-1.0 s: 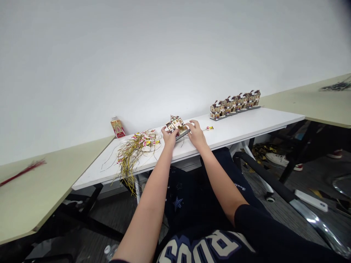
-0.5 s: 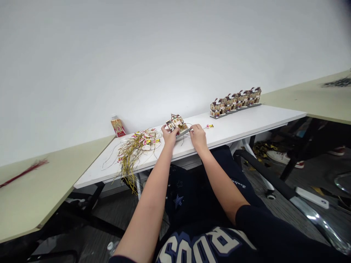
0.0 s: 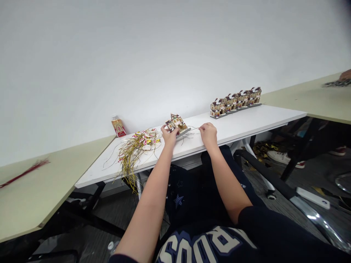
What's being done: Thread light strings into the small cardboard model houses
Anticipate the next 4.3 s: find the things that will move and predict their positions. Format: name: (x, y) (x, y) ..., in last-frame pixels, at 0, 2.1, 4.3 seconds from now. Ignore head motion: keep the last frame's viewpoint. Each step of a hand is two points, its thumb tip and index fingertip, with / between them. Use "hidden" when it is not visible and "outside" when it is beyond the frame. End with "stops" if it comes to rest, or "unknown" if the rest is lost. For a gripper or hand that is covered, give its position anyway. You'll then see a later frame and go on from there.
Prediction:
thin yellow light string: (195, 129) (189, 131) (187, 133)
left hand: (178, 128)/(166, 124) (180, 129)/(166, 124) (187, 135)/(173, 123)
right hand: (201, 128)/(199, 130) (191, 131)/(190, 131) (187, 133)/(189, 134)

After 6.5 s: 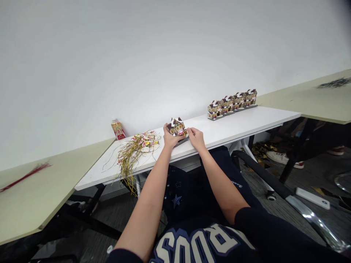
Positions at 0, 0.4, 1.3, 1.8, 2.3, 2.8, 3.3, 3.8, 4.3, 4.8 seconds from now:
small cardboard model house: (177, 129) (175, 128) (97, 160) (30, 187) (38, 187) (38, 187) hidden hidden hidden hidden
small cardboard model house: (213, 111) (213, 111) (213, 111) (213, 111) (213, 111) (213, 111) (213, 111) (213, 111) (214, 109) (205, 114)
thin yellow light string: (182, 134) (179, 132) (107, 162) (49, 187) (55, 185) (55, 185) hidden hidden hidden hidden
thin yellow light string: hidden hidden hidden hidden hidden hidden (136, 126) (182, 131) (185, 136) (185, 136)
right hand: (189, 128)/(185, 132) (192, 126)/(188, 130) (187, 129)/(186, 131) (186, 130)/(186, 133) (186, 130)/(186, 133) (187, 130)/(186, 132) (187, 130)/(187, 132) (197, 124)/(195, 125) (212, 112)/(213, 112) (202, 115)/(202, 117)

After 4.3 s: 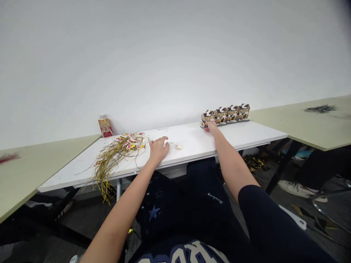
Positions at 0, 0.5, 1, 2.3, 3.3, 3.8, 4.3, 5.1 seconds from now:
small cardboard model house: (207, 119) (197, 123) (183, 130) stops
thin yellow light string: (173, 144) (178, 143) (169, 148) (165, 153) (168, 150) (167, 151) (193, 146) (203, 133)
left hand: (167, 143)/(168, 140) (167, 143)/(168, 140) (166, 145)/(167, 142) (171, 144)/(170, 144) (170, 143)/(170, 143) (172, 144)/(171, 144) (171, 144)/(171, 144) (182, 138)/(174, 129)
right hand: (205, 122)/(206, 122) (194, 124)/(194, 126) (177, 139)/(177, 141) (179, 138)/(176, 135) (174, 143)/(171, 143) (175, 142)/(175, 143) (187, 136)/(187, 139) (191, 132)/(192, 135)

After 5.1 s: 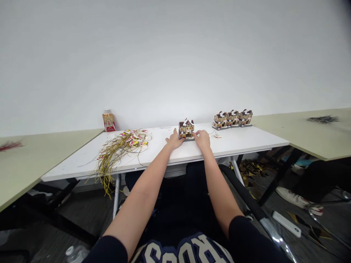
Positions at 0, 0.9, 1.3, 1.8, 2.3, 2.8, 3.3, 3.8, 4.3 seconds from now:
small cardboard model house: (186, 129) (183, 130) (177, 130) (173, 130) stops
thin yellow light string: (212, 134) (206, 141) (206, 141) (206, 141) (206, 141) (196, 145) (206, 141) (190, 145) (182, 145)
left hand: (184, 138)/(177, 128) (182, 139)/(174, 130) (178, 138)/(172, 137) (173, 135)/(168, 137) stops
right hand: (194, 133)/(194, 135) (187, 137)/(185, 139) (184, 144)/(181, 140) (181, 139)/(178, 136) (185, 138)/(179, 136) (205, 142)/(204, 143) (221, 138)/(222, 141) (185, 134)/(186, 136) (183, 134)/(183, 135)

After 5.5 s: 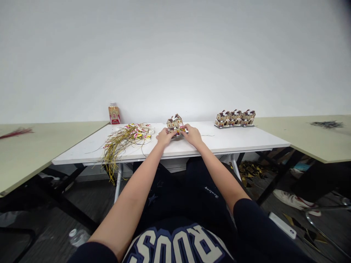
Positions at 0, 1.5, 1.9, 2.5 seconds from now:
small cardboard model house: (175, 125) (171, 120) (80, 108) outside
thin yellow light string: (184, 131) (177, 128) (93, 114) (22, 155)
left hand: (176, 131)/(171, 132) (170, 127)/(163, 125) (78, 119)/(58, 125) (41, 157)/outside
right hand: (182, 131)/(182, 128) (185, 127)/(186, 126) (222, 141)/(221, 139) (246, 144)/(247, 142)

